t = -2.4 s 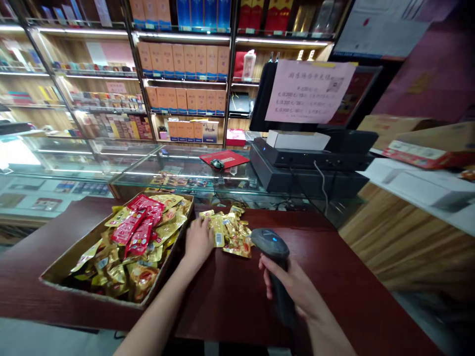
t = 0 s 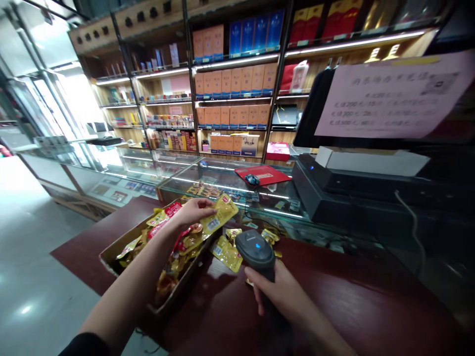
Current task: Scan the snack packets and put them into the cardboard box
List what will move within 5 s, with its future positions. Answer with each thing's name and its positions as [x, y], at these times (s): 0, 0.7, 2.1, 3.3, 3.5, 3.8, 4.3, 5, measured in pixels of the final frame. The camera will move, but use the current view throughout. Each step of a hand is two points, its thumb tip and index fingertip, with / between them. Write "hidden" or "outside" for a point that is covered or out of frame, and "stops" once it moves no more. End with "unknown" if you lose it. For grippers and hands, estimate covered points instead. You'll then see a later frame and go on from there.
black handheld barcode scanner: [260, 265] [269, 261] [243, 273] [245, 272] [246, 272] [248, 271] [278, 257] [277, 253]
large gold snack packet: [219, 215] [200, 219] [157, 242] stops
large gold snack packet: [227, 254] [227, 254] [234, 229] [237, 227] [227, 217] [188, 212] [195, 213] [184, 215]
small gold snack packet: [233, 235] [233, 235] [233, 235] [233, 235] [233, 235] [233, 235] [233, 235] [241, 242]
left hand: [219, 213]/[216, 210] [203, 224]/[204, 216] [233, 230]/[233, 224] [235, 226]/[234, 222] [225, 217]/[224, 213] [180, 213]/[178, 213] [193, 212]/[191, 206] [237, 238]/[229, 230]
right hand: [243, 267]/[251, 269] [251, 263]/[262, 278] [229, 277]/[236, 279] [228, 275]/[237, 280] [230, 276]/[239, 278] [231, 275]/[241, 280] [260, 253]/[265, 268] [262, 249]/[267, 266]

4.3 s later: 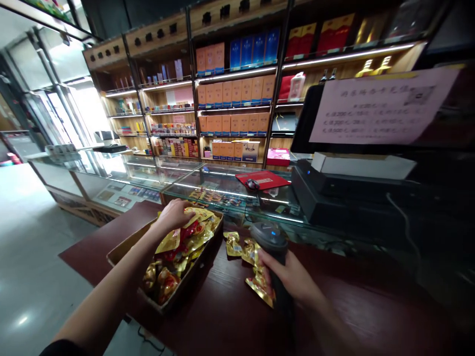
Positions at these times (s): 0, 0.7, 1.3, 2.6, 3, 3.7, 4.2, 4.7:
black handheld barcode scanner: [274, 253] [273, 250] [261, 258] [256, 260] [257, 259] [246, 261] [245, 265] [335, 317]
large gold snack packet: [197, 215] [187, 217] stops
small gold snack packet: [233, 244] [241, 241] hidden hidden [238, 217] [131, 217] [131, 224] hidden
left hand: [195, 214]/[194, 208] [237, 240]/[230, 232] unknown
right hand: [256, 249]/[262, 265] [259, 246]/[264, 263] [246, 254]/[252, 266] [243, 259]/[249, 266] [242, 257]/[249, 265] [228, 261]/[237, 277] [228, 263]/[237, 280] [311, 304]/[313, 322]

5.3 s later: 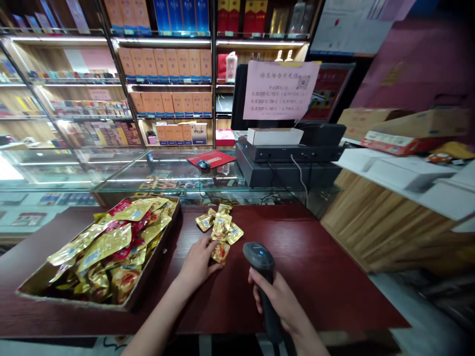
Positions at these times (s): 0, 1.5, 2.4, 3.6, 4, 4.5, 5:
black handheld barcode scanner: [262, 270] [212, 253] [180, 254] [265, 248] [234, 247] [223, 243] [224, 243]
gold and red snack packet: [220, 252] [203, 222] [120, 264] [125, 268] stops
small gold snack packet: [221, 226] [221, 226] [221, 226] [220, 222] [212, 222] [211, 216] [216, 212]
left hand: [220, 260]/[221, 244] [206, 234]/[206, 228] [110, 277]/[121, 266] [226, 234]/[218, 224] [219, 227]/[215, 222] [218, 224]/[213, 215] [217, 225]/[218, 217]
right hand: [249, 268]/[252, 278] [195, 255]/[204, 261] [159, 262]/[174, 269] [251, 246]/[254, 257] [221, 249]/[227, 257] [207, 245]/[215, 256] [208, 245]/[216, 254]

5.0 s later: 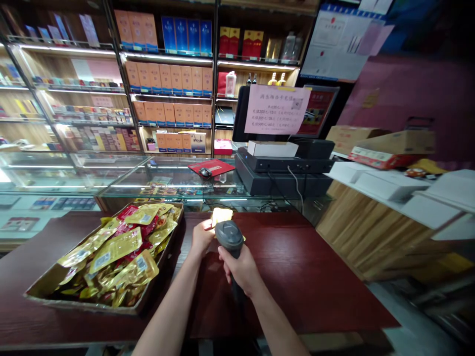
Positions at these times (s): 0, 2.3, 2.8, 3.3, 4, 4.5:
black handheld barcode scanner: [232, 246] [259, 247] [234, 256] [231, 258] [230, 246] [228, 243]
small gold snack packet: hidden [212, 231] [211, 222] [215, 221] [160, 208] hidden
left hand: [222, 230]/[223, 223] [214, 235]/[212, 228] [217, 223]/[211, 219] [220, 223]/[214, 219] [165, 211]/[157, 201] unknown
right hand: [216, 248]/[224, 257] [247, 250]/[250, 253] [224, 259]/[226, 263] [221, 262]/[223, 265] [217, 250]/[220, 254] [216, 246]/[220, 251]

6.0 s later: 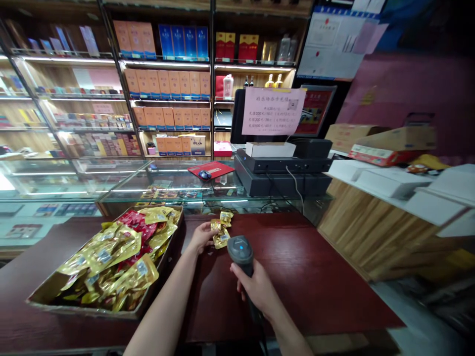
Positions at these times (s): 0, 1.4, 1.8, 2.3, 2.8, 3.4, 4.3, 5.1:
black handheld barcode scanner: [243, 260] [232, 252] [219, 251] [239, 252] [270, 257] [255, 258] [246, 261] [227, 255]
small gold snack packet: [219, 233] [178, 211] [113, 222] hidden hidden hidden hidden hidden
small gold snack packet: [226, 218] [226, 218] [226, 218] [226, 218] [226, 219] [225, 232] [230, 236] [122, 222]
left hand: [222, 230]/[216, 226] [182, 209]/[176, 199] [120, 218]/[117, 207] [180, 209]/[179, 202] [228, 221]/[223, 221] [229, 237]/[222, 232] [232, 245]/[228, 238] [115, 225]/[114, 214]
right hand: [233, 263]/[235, 267] [219, 259]/[225, 264] [207, 259]/[213, 264] [227, 257]/[232, 262] [259, 259]/[261, 266] [243, 260]/[246, 266] [235, 263]/[235, 270] [216, 264]/[222, 270]

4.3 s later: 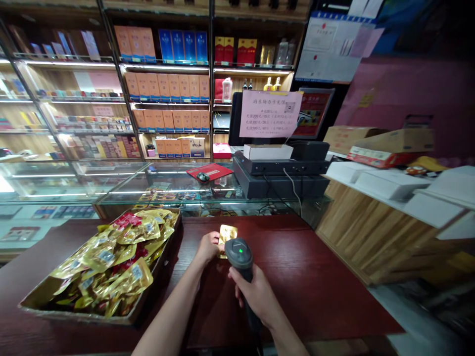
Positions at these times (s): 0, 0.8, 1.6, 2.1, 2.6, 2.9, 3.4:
black handheld barcode scanner: [241, 264] [222, 258] [191, 257] [238, 256] [275, 259] [284, 266] [252, 286]
cardboard box of snack packets: [110, 265] [110, 265] [121, 264] [171, 264] [204, 239] [196, 242] [205, 237]
small gold snack packet: [226, 238] [111, 226] hidden hidden hidden hidden hidden
left hand: [228, 248]/[225, 240] [109, 228]/[109, 217] [57, 256]/[78, 263] [119, 298]/[128, 278] [224, 289]/[224, 268] [239, 251]/[236, 235] [185, 254]/[182, 245]
right hand: [230, 266]/[230, 273] [211, 267]/[217, 273] [182, 252]/[181, 250] [222, 265]/[225, 254] [260, 264]/[260, 253] [268, 271]/[269, 257] [256, 299]/[247, 264]

